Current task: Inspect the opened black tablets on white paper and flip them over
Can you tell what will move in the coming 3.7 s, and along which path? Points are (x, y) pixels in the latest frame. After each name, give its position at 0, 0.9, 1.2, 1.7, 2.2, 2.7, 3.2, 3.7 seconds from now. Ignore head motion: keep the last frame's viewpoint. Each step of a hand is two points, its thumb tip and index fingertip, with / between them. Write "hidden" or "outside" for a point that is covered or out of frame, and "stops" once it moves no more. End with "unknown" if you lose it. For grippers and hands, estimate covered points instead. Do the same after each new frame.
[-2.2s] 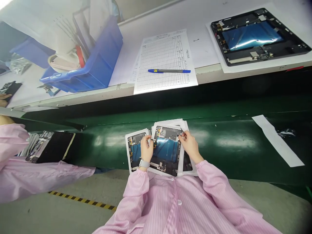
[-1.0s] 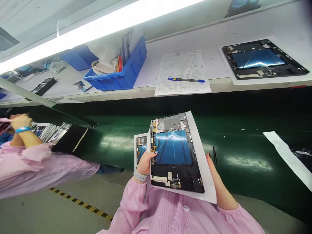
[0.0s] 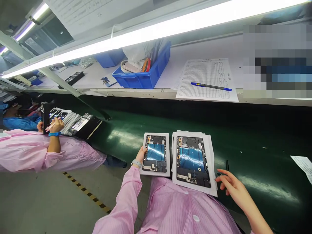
left hand: (148, 146)/(148, 144) (176, 163)/(174, 168) (177, 164)/(173, 168) (184, 163)/(180, 158) (186, 162)/(185, 161) (183, 162)/(182, 163) stops
right hand: (219, 176)/(217, 171) (210, 173)/(212, 175) (205, 172)/(203, 168) (205, 172)/(201, 174) (206, 172)/(203, 175) (221, 149)/(223, 141) (206, 163)/(207, 164) (204, 164)/(205, 167)

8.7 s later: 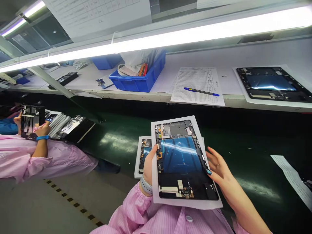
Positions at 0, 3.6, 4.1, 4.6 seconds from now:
opened black tablet on white paper: (181, 158) (186, 175) (183, 172) (182, 167)
left hand: (158, 145)/(171, 146) (155, 160)/(168, 163) (158, 155)/(164, 157) (160, 150)/(160, 148)

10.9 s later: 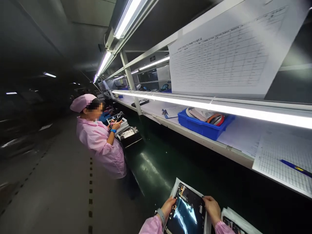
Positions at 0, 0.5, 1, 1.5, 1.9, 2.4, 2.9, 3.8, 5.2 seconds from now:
opened black tablet on white paper: (186, 212) (185, 209) (187, 218) (202, 226) outside stops
right hand: (202, 195)/(203, 196) (201, 196)/(203, 196) (202, 199)/(205, 197) (200, 201)/(202, 195) outside outside outside outside outside

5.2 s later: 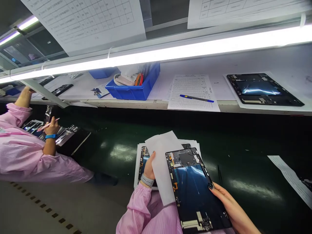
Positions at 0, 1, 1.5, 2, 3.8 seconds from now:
opened black tablet on white paper: (195, 189) (188, 176) (185, 173) (184, 172) (226, 229)
left hand: (157, 152)/(166, 152) (165, 152)/(173, 153) (161, 151)/(169, 152) (160, 152)/(168, 154) (179, 184)/(181, 177)
right hand: (209, 187)/(207, 184) (196, 168)/(195, 175) (201, 162)/(194, 163) (198, 165)/(195, 164) (213, 188)/(208, 180)

